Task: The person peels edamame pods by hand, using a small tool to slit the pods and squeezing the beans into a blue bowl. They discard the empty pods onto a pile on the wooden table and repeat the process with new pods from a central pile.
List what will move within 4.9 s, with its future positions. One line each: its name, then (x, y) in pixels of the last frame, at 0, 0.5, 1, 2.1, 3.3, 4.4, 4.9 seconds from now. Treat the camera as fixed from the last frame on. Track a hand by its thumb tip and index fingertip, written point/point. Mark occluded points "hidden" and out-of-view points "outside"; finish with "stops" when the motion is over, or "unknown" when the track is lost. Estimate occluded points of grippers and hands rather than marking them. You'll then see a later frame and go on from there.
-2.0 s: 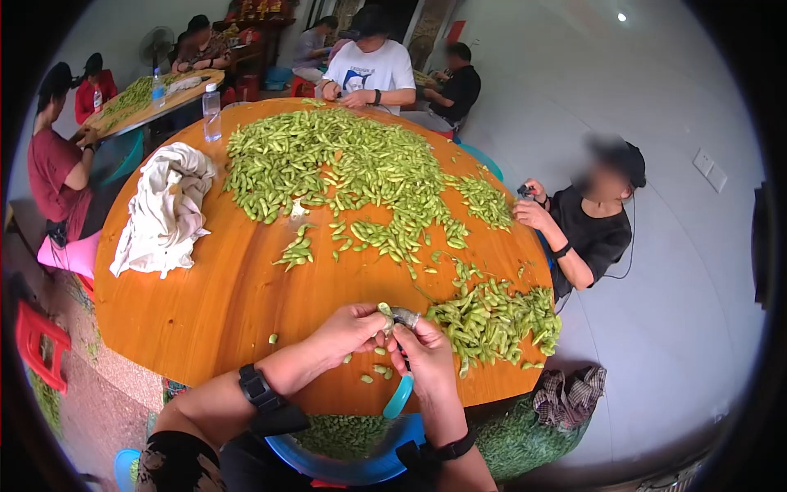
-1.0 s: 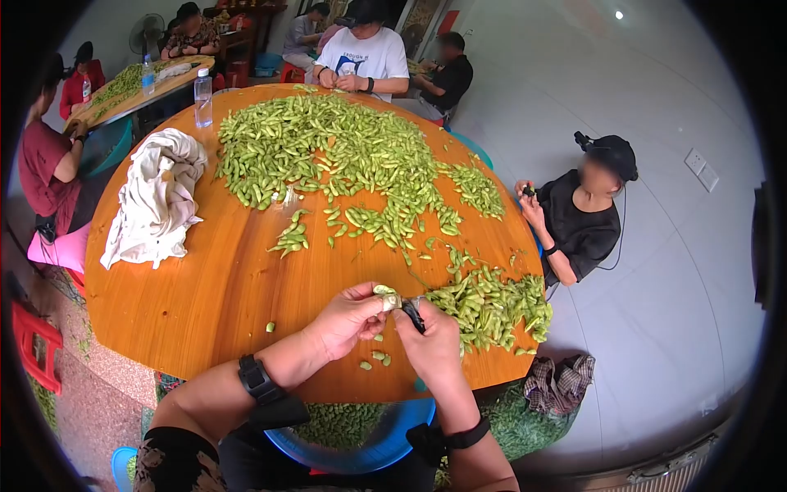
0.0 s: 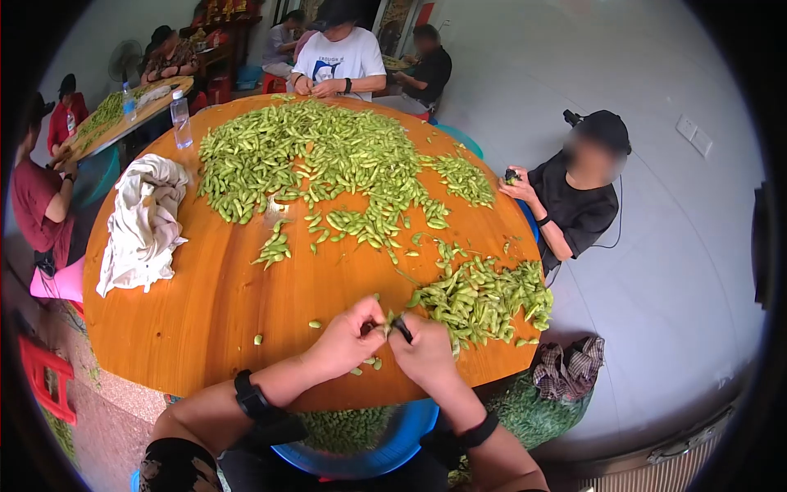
small slitting tool with teal handle: (405, 332) (397, 329) (386, 319) (435, 303) (488, 362) (425, 368) (413, 372)
green edamame pod: (387, 323) (379, 307) (374, 304) (420, 285) hidden hidden hidden
left hand: (384, 333)/(386, 331) (376, 321)/(378, 320) (371, 308)/(371, 308) (356, 303)/(362, 306) (393, 329)/(399, 309) (364, 310)/(381, 294) (366, 316)/(388, 296)
right hand: (394, 329)/(407, 335) (388, 330)/(400, 331) (378, 315)/(386, 315) (422, 297)/(439, 307) (453, 336)/(462, 330) (396, 320)/(389, 327) (388, 324)/(386, 338)

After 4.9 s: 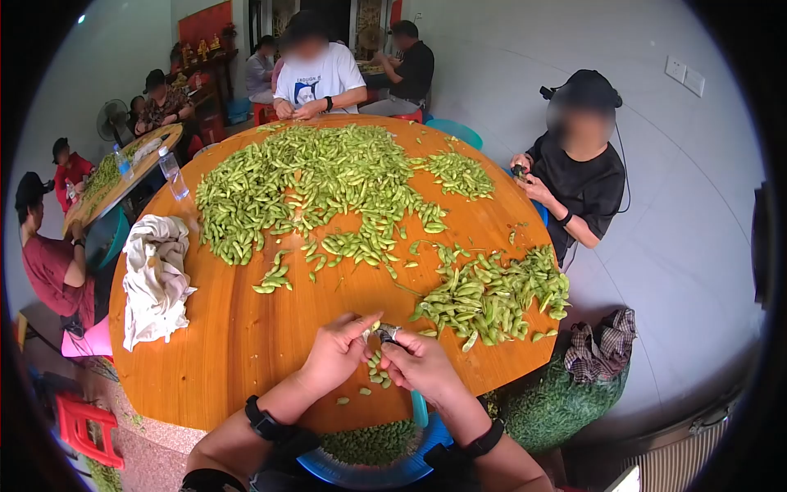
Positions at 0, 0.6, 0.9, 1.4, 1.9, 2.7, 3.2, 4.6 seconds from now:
small slitting tool with teal handle: (414, 389) (406, 392) (408, 393) (416, 388) (411, 393) (470, 327) (416, 395) (397, 395)
green edamame pod: hidden hidden hidden hidden hidden (265, 282) (366, 327) (358, 333)
left hand: (365, 338)/(382, 316) (365, 342)/(370, 324) (364, 342)/(372, 326) (362, 329)/(376, 321) (363, 332)/(370, 326) (256, 294)/(259, 285) (359, 342)/(370, 322) (354, 335)/(360, 328)
right hand: (384, 344)/(383, 358) (378, 347)/(371, 346) (379, 344)/(371, 344) (382, 339)/(375, 338) (380, 342)/(373, 339) (465, 325)/(466, 323) (385, 347)/(377, 350) (374, 342)/(367, 341)

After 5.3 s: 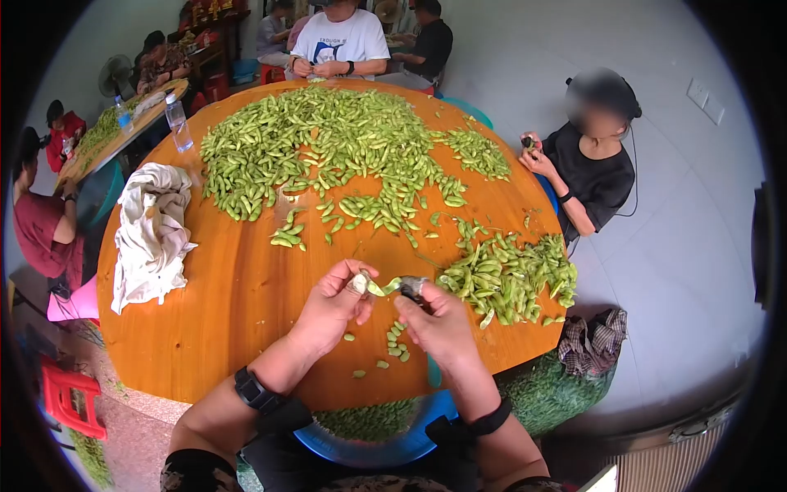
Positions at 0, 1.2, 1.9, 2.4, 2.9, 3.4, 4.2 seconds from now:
small slitting tool with teal handle: (432, 357) (448, 309) (474, 309) (436, 353) (434, 366) (426, 364) (419, 372)
green edamame pod: (381, 288) (419, 302) hidden hidden hidden hidden hidden
green edamame pod: hidden hidden (285, 223) (377, 287) (388, 294) (382, 296) (375, 294)
left hand: (366, 278)/(374, 277) (389, 320)/(385, 324) (279, 255)/(283, 242) (367, 294)/(384, 279) (377, 308)/(394, 282) (377, 301)/(388, 288) (368, 302)/(377, 289)
right hand: (400, 299)/(397, 296) (435, 309)/(446, 312) (465, 316)/(470, 314) (399, 303)/(393, 306) (398, 318)/(389, 317) (394, 309)/(385, 299) (387, 315)/(379, 306)

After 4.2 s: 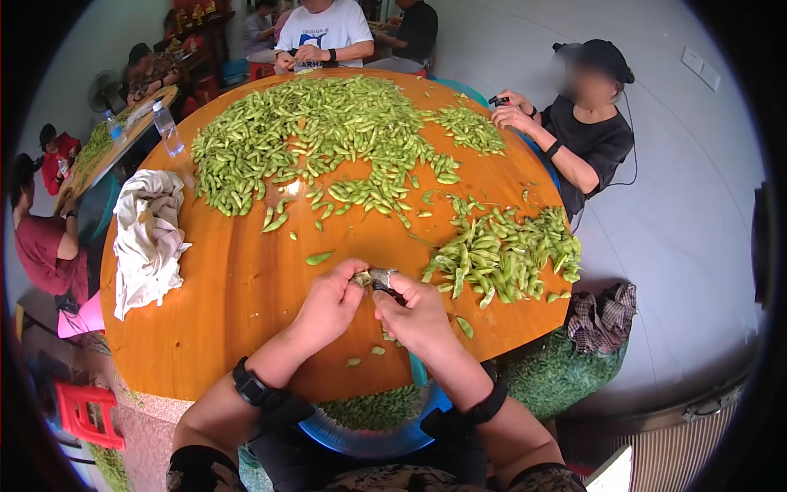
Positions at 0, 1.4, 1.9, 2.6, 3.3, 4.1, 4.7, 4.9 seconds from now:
small slitting tool with teal handle: (414, 357) (438, 346) (428, 345) (425, 346) (445, 347) (452, 341) (457, 337) (440, 351)
green edamame pod: (320, 258) (371, 263) (380, 276) (377, 276) (382, 287) (453, 256) hidden hidden
green edamame pod: hidden hidden hidden hidden hidden hidden (370, 258) (396, 273)
left hand: (358, 286)/(367, 273) (373, 279)/(378, 257) (375, 292)/(384, 266) (373, 290)/(382, 272) (370, 288)/(379, 278) (320, 292)/(325, 282) (366, 278)/(371, 251) (386, 294)/(399, 262)
right hand: (377, 298)/(368, 290) (399, 290)/(391, 291) (393, 290)/(389, 297) (392, 292)/(382, 289) (408, 302)/(404, 295) (490, 269)/(487, 262) (418, 283)/(411, 286) (407, 294)/(401, 305)

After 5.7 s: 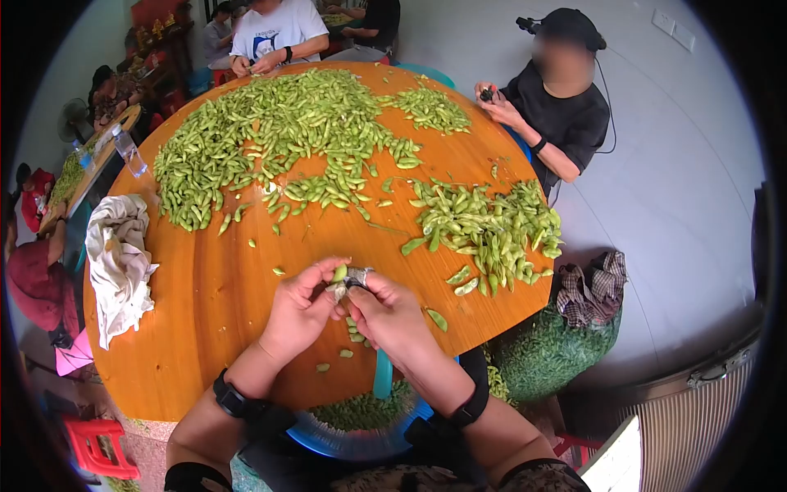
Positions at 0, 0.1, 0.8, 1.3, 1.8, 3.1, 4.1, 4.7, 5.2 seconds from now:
small slitting tool with teal handle: (382, 354) (384, 350) (399, 347) (351, 296) (348, 297) (403, 361) (513, 316) (448, 263) (411, 328)
green edamame pod: (341, 273) (347, 287) (337, 277) (333, 276) (329, 273) (346, 295) hidden hidden hidden
green edamame pod: hidden hidden hidden hidden hidden hidden hidden (300, 223) (352, 268)
left hand: (334, 288)/(347, 265) (336, 290)/(352, 273) (324, 269)/(331, 268) (330, 282)/(330, 277) (329, 277)/(327, 277) (337, 298)/(350, 290) (308, 316)/(313, 307) (300, 233)/(295, 225) (348, 282)/(356, 258)
right hand: (352, 285)/(344, 296) (356, 279)/(348, 289) (351, 292)/(346, 291) (346, 307)/(353, 305) (344, 311)/(351, 311) (360, 307)/(352, 305) (462, 283)/(462, 277) (447, 272)/(442, 261) (368, 278)/(369, 294)

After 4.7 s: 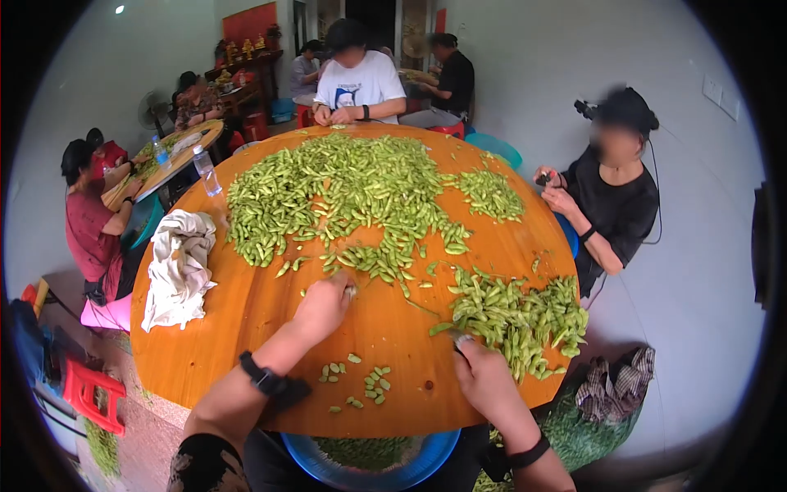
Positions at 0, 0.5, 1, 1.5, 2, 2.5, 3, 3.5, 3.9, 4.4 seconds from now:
small slitting tool with teal handle: (462, 351) (415, 397) (405, 394) (407, 396) (411, 400) (412, 393) (405, 395) (404, 391) (407, 395) (462, 340)
green edamame pod: (348, 288) (380, 338) (377, 337) (375, 330) (379, 334) (381, 334) (374, 335) (370, 333) (372, 338) hidden
left hand: (346, 297)/(343, 288) (374, 348)/(386, 331) (370, 342)/(381, 331) (372, 331)/(383, 316) (372, 345)/(384, 321) (370, 341)/(387, 327) (370, 335)/(384, 328) (366, 332)/(372, 334) (365, 333)/(372, 334) (362, 346)/(373, 347)
right hand: (460, 358)/(459, 348) (390, 349)/(388, 362) (387, 344)/(381, 345) (389, 342)/(384, 342) (386, 350)/(380, 349) (392, 343)/(385, 344) (384, 344)/(376, 340) (385, 342)/(378, 341) (386, 347)/(380, 342) (457, 349)/(456, 342)

